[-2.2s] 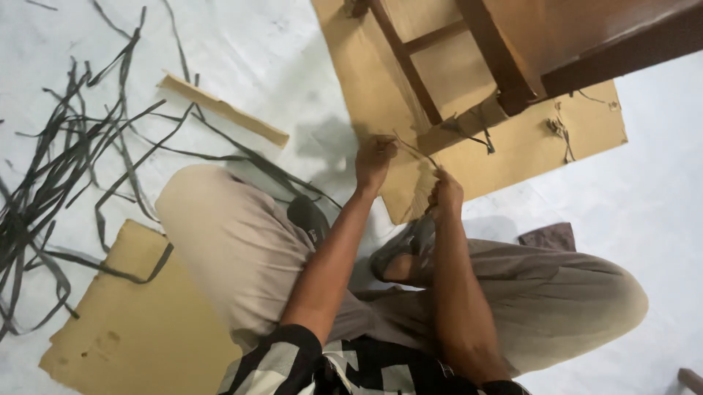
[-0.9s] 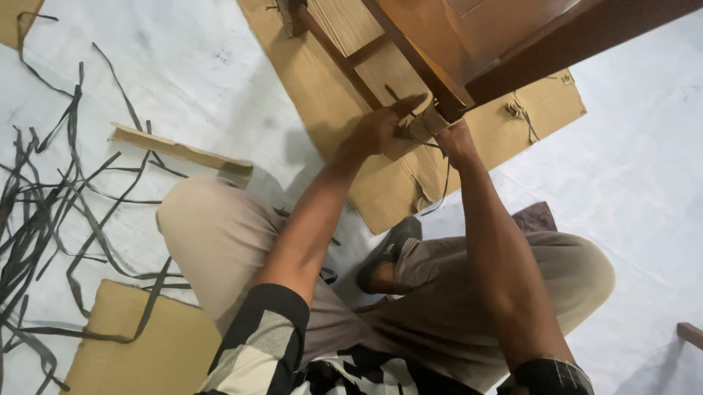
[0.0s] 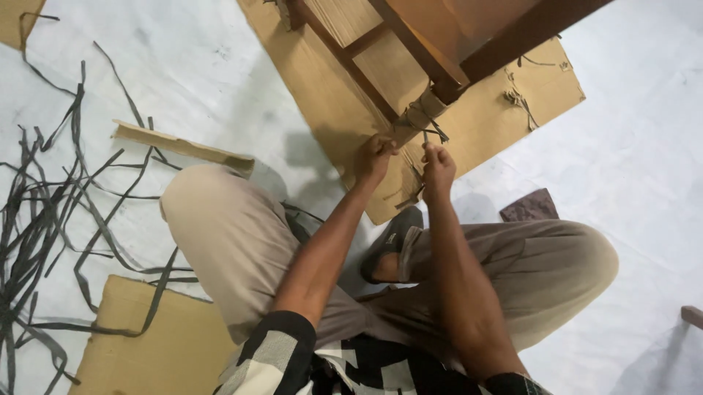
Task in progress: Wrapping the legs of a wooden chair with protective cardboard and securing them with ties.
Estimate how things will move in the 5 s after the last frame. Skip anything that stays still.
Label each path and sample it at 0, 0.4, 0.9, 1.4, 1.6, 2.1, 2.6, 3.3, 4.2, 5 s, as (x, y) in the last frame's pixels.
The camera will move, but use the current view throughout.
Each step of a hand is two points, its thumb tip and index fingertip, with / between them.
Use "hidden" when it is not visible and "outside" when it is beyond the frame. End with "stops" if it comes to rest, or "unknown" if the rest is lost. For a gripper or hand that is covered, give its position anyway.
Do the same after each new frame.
short black tie strip: (417, 143) (410, 150) (403, 158) (404, 154) (403, 153) (399, 154) (399, 155) (400, 150) (404, 151) (405, 146)
left hand: (394, 144)/(392, 145) (400, 152)/(399, 153) (405, 154)/(402, 155) (400, 157)/(400, 152) (400, 160)/(401, 152) (393, 162)/(397, 153) (390, 161)/(392, 163) (392, 140)/(395, 144) (398, 156)/(403, 151) (397, 161)/(393, 166)
right hand: (431, 144)/(427, 150) (414, 157)/(412, 161) (404, 166)/(400, 167) (403, 164)/(400, 163) (402, 166)/(400, 163) (402, 171)/(401, 167) (406, 171)/(401, 155) (404, 154)/(404, 160) (409, 161)/(407, 159) (420, 151)/(422, 150)

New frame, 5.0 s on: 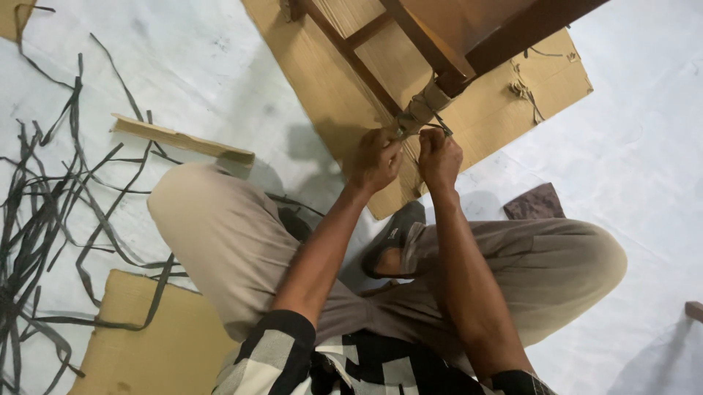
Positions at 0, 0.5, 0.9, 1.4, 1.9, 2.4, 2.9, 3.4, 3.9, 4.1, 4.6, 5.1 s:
left hand: (398, 149)/(394, 155) (391, 145)/(391, 145) (388, 126)/(383, 129) (386, 126)/(382, 137) (401, 154)/(390, 161) (404, 147)/(398, 156) (401, 126)/(397, 136) (401, 135)/(399, 140) (404, 134)/(398, 144) (403, 138)/(398, 142) (400, 141)/(398, 143) (404, 137)/(399, 143)
right hand: (422, 139)/(424, 138) (423, 141)/(422, 137) (417, 138)/(417, 135) (422, 136)/(425, 138) (411, 147)/(407, 134) (409, 146)/(405, 135) (404, 139)/(406, 138) (404, 142)/(400, 148) (406, 139)/(407, 139) (404, 141)/(405, 137) (403, 142)/(405, 135) (400, 145)/(400, 136)

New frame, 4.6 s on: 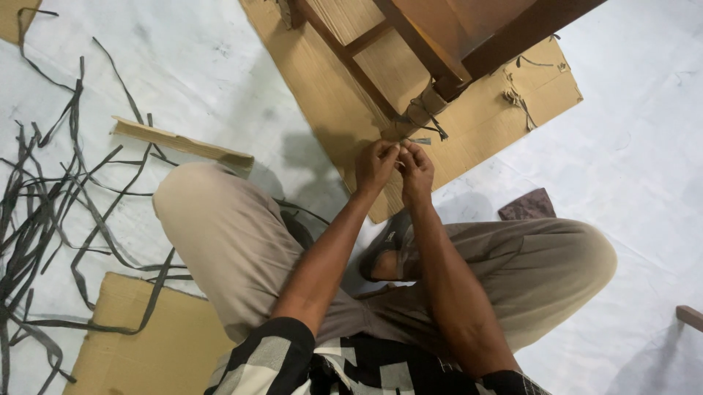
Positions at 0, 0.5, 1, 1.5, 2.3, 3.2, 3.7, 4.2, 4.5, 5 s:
long black tie strip: hidden hidden hidden hidden hidden (234, 185) (225, 166) (216, 174) stops
left hand: (398, 148)/(396, 150) (402, 144)/(397, 150) (398, 134)/(394, 138) (385, 122)/(386, 127) (392, 129)/(391, 128) (293, 169)/(297, 168) (261, 203)/(262, 198) (223, 233)/(226, 233) (223, 225)/(228, 225) (229, 220)/(230, 216)
right hand: (401, 149)/(403, 142) (398, 152)/(398, 143) (404, 149)/(405, 147) (412, 148)/(414, 152) (399, 165)/(401, 171) (327, 237)/(334, 233) (305, 195)/(313, 192) (264, 241)/(261, 230) (252, 229)/(258, 228) (235, 231)/(241, 231)

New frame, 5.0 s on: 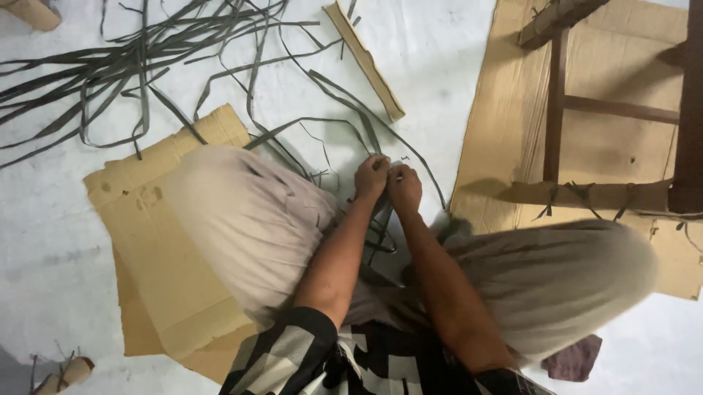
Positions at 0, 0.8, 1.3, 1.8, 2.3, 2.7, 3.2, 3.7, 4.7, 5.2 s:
thin black tie strip: hidden hidden hidden hidden (336, 137) (370, 192) (460, 198) (487, 276) (532, 234) (541, 246)
left hand: (389, 159)/(386, 158) (356, 177)/(349, 169) (360, 179)/(335, 165) (361, 174)/(339, 164) (341, 162)/(335, 159) (337, 158)/(348, 153) (446, 222)/(446, 236) (486, 260)/(475, 267) (539, 230)/(534, 225) (545, 227)/(536, 234)
right hand: (392, 170)/(394, 174) (371, 169)/(373, 167) (349, 105)/(353, 86) (354, 76)/(354, 67) (331, 140)/(324, 133) (357, 181)/(360, 187) (458, 202)/(446, 198) (522, 283)/(517, 293) (543, 263)/(552, 255) (561, 261)/(558, 264)

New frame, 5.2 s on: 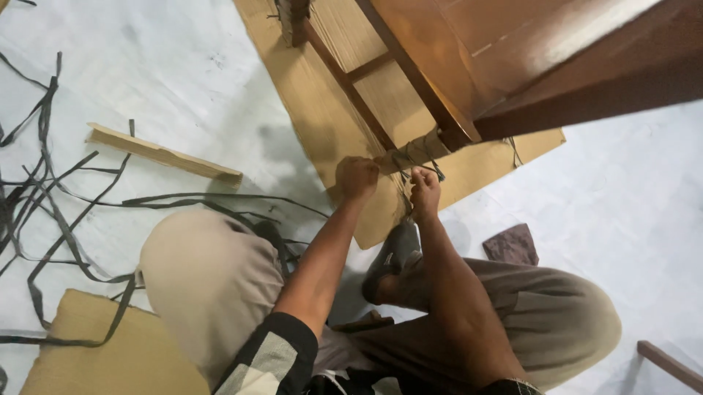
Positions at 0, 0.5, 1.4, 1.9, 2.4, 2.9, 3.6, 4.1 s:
thin black tie strip: (390, 176) (392, 183) (390, 191) (389, 189) (389, 187) (390, 189) (384, 185) (387, 180)
left hand: (375, 164)/(375, 173) (384, 171)/(380, 171) (383, 193)/(383, 190) (381, 196)/(382, 191) (385, 188)/(383, 186) (382, 168)/(372, 174) (378, 188)/(381, 189) (374, 177)/(376, 182)
right hand: (416, 171)/(417, 174) (397, 191)/(397, 195) (397, 194)/(397, 192) (397, 193)/(397, 192) (394, 195)/(393, 195) (395, 192)/(393, 195) (390, 195)/(389, 191) (403, 187)/(409, 189)

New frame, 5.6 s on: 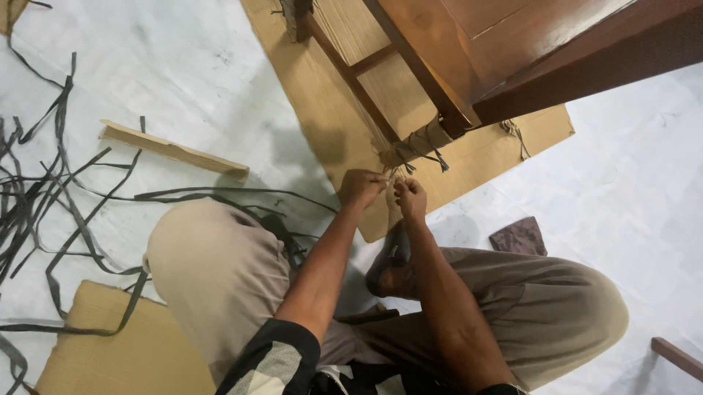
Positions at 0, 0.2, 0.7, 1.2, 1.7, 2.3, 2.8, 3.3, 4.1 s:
left hand: (386, 185)/(385, 180) (382, 187)/(385, 182) (382, 190)/(385, 183) (380, 188)/(381, 182) (383, 183)/(387, 180) (373, 161)/(383, 167) (390, 174)/(385, 174) (389, 172)/(389, 177) (386, 168)/(387, 171)

